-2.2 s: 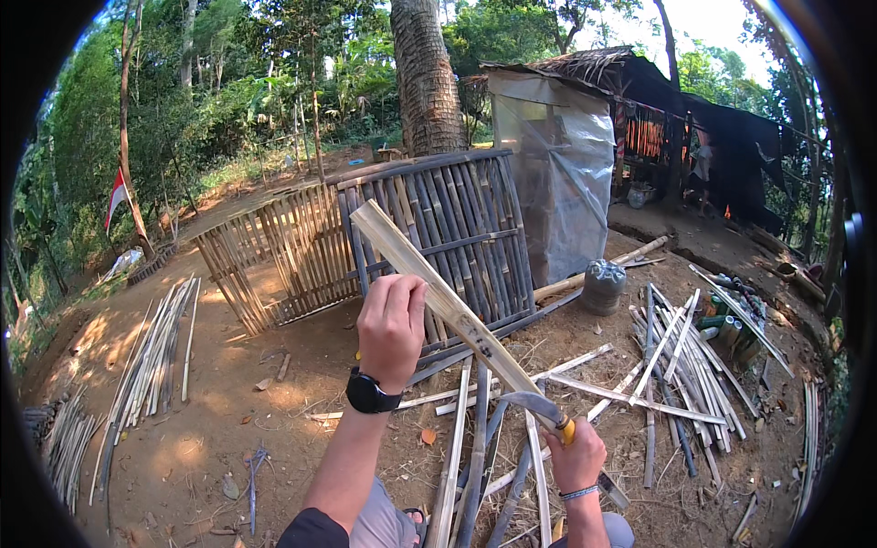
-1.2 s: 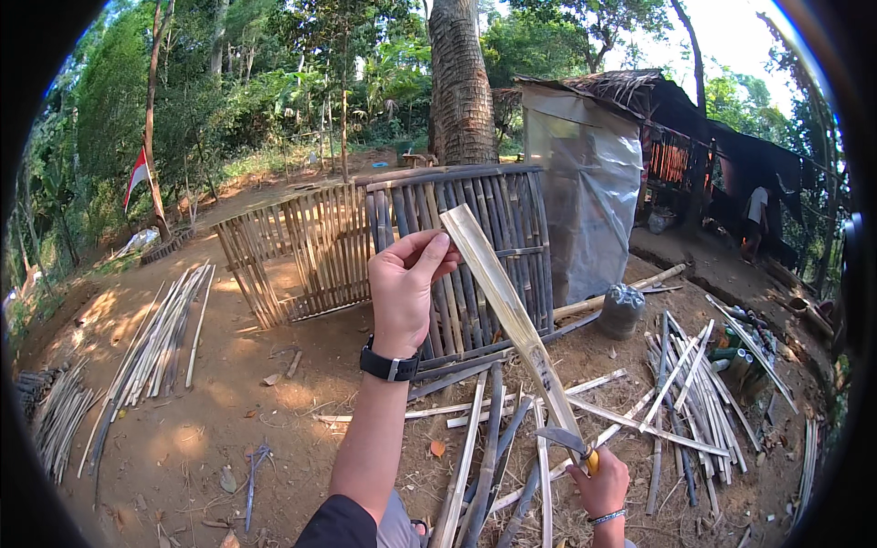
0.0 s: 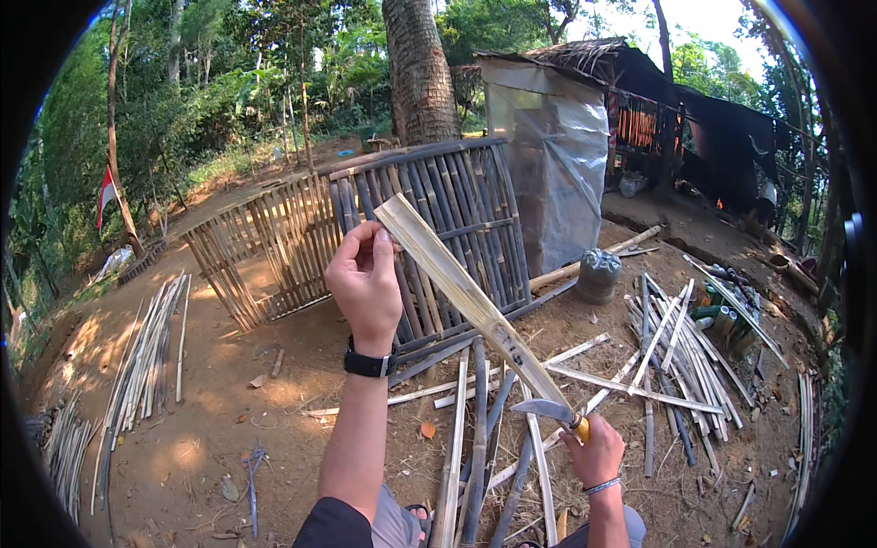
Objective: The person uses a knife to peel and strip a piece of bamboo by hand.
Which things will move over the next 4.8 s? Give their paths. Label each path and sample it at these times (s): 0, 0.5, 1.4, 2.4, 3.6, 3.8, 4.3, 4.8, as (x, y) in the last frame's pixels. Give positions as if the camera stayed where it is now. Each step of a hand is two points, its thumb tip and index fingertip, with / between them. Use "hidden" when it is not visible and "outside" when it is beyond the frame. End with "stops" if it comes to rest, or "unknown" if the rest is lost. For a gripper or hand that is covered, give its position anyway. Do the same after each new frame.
flat pale bamboo strip: (493, 326) (514, 315) (484, 331) (482, 329) (486, 326) (484, 326) (489, 322) (505, 319)
left hand: (382, 232)/(385, 228) (388, 250)/(391, 260) (453, 277)/(446, 266) (381, 238)/(369, 226) (409, 257)/(409, 260) (409, 260)/(409, 263) (412, 264)/(415, 266) (408, 248)/(408, 244)

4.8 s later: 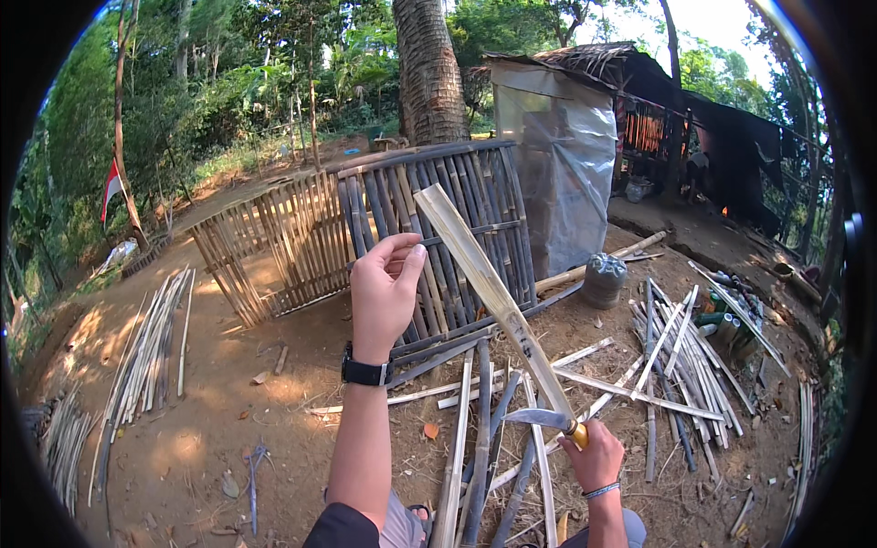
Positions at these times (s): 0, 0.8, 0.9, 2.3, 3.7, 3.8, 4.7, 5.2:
flat pale bamboo strip: (513, 321) (496, 330) (494, 328) (503, 320) (495, 326) (493, 326) (476, 331) (584, 337)
curved knife with yellow handle: (555, 419) (553, 423) (553, 423) (551, 426) (548, 425) (548, 425) (523, 424) (604, 333)
left hand: (420, 248)/(419, 244) (413, 245)/(415, 263) (411, 246)/(414, 263) (478, 286)/(478, 278) (398, 243)/(405, 240) (395, 242)/(401, 241) (475, 424)/(481, 398) (533, 501)/(541, 483)
right hand: (561, 442)/(583, 432) (560, 442)/(582, 433) (560, 442)/(581, 434) (560, 441)/(582, 434) (560, 439)/(581, 433) (559, 440)/(580, 434) (539, 438)/(557, 427) (565, 363)/(574, 371)

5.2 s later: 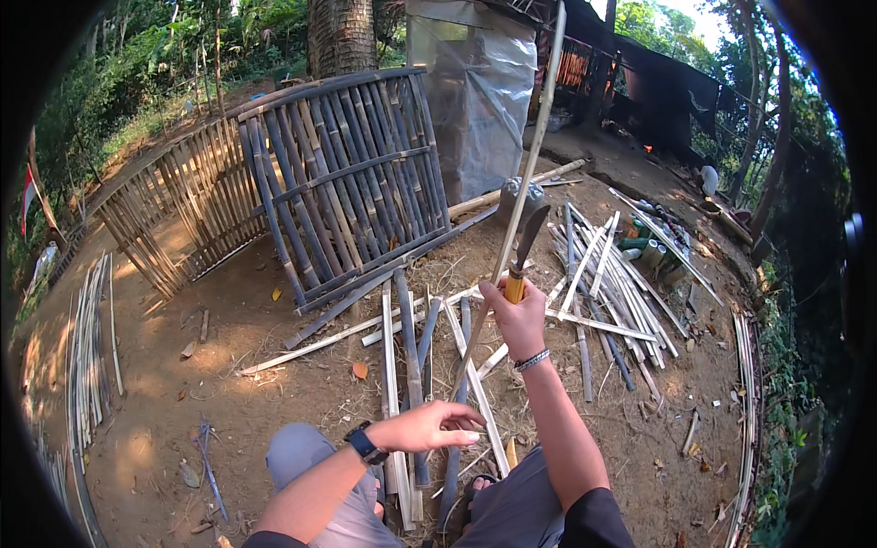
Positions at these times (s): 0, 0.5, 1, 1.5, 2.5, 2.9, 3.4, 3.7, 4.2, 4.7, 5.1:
flat pale bamboo strip: (502, 258) (505, 319) (412, 356) (306, 349) (340, 440) (336, 449) (333, 445) (333, 446) (330, 448) (331, 446) (338, 445)
curved knife with yellow handle: (523, 252) (574, 284) (532, 312) (451, 367) (393, 455) (382, 459) (392, 453) (389, 452) (380, 452) (365, 456) (367, 456)
left hand: (474, 436)/(478, 415) (428, 372)/(413, 355) (421, 363)/(404, 335) (281, 320)/(306, 345) (259, 422)/(290, 440) (247, 429)/(280, 449) (248, 424)/(280, 442) (251, 425)/(283, 442) (256, 427)/(286, 444) (254, 428)/(287, 441) (258, 458)/(302, 443)
right hand: (483, 285)/(494, 293) (537, 289)/(535, 306) (503, 314)/(499, 331) (440, 393)/(434, 407) (406, 472)/(419, 475) (392, 480)/(408, 481) (396, 477)/(410, 477) (393, 480)/(407, 477) (386, 482)/(400, 477) (378, 487)/(390, 477) (389, 490)/(401, 473)

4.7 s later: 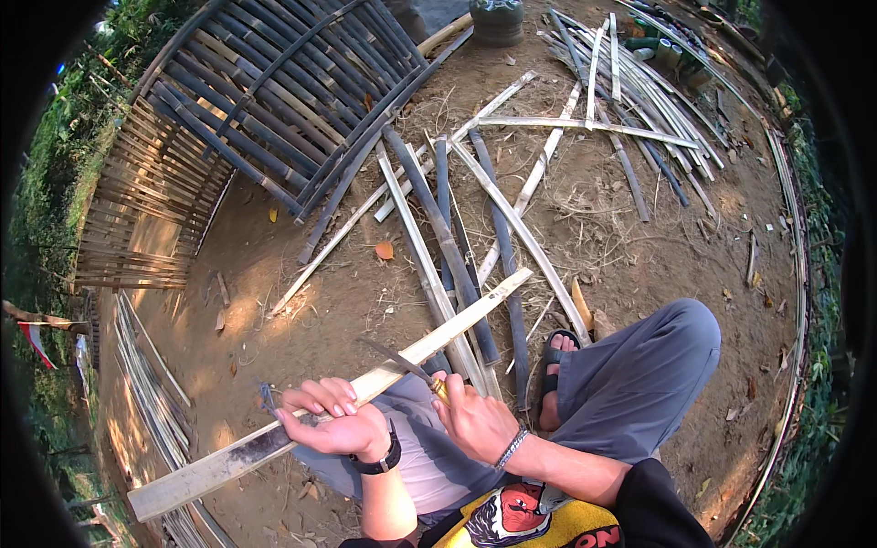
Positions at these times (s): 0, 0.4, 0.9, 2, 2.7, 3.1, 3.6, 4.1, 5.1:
flat pale bamboo strip: (364, 389) (368, 393) (376, 402) (374, 405) (386, 420) (389, 413) (390, 410) (391, 397) (393, 403)
curved knife with yellow handle: (414, 370) (415, 373) (416, 377) (425, 374) (434, 390) (450, 363) (445, 382) (445, 367) (408, 406)
left hand: (270, 413)/(311, 408) (281, 460)/(324, 410) (298, 475)/(339, 416) (181, 528)/(216, 493) (191, 546)/(231, 516) (189, 542)/(231, 516) (182, 531)/(225, 508) (172, 520)/(216, 499) (176, 523)/(224, 508)
right hand: (441, 404)/(451, 386) (454, 407)/(461, 380) (467, 410)/(476, 385) (459, 418)/(468, 390) (461, 416)/(479, 402) (470, 399)/(488, 385) (471, 408)/(485, 387) (468, 403)/(487, 391) (456, 418)/(475, 399)

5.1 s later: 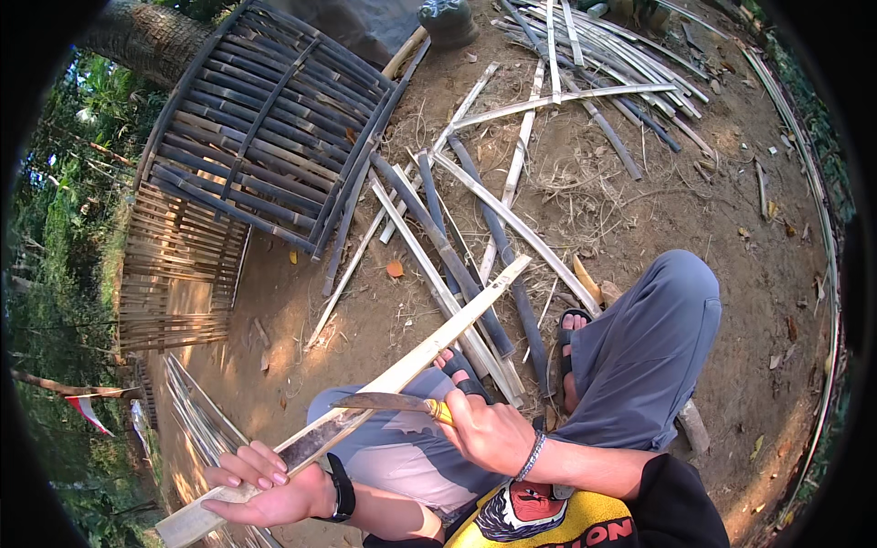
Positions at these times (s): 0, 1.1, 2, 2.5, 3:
curved knife with yellow handle: (404, 403) (439, 356) (429, 376) (457, 355) (458, 351)
left hand: (201, 498)/(236, 484) (202, 494)/(234, 479) (210, 529)/(235, 483) (215, 537)/(242, 491) (215, 534)/(245, 491)
right hand: (451, 409)/(467, 390) (464, 387)/(481, 374) (461, 403)/(468, 382) (479, 389)/(493, 375) (474, 387)/(490, 375)

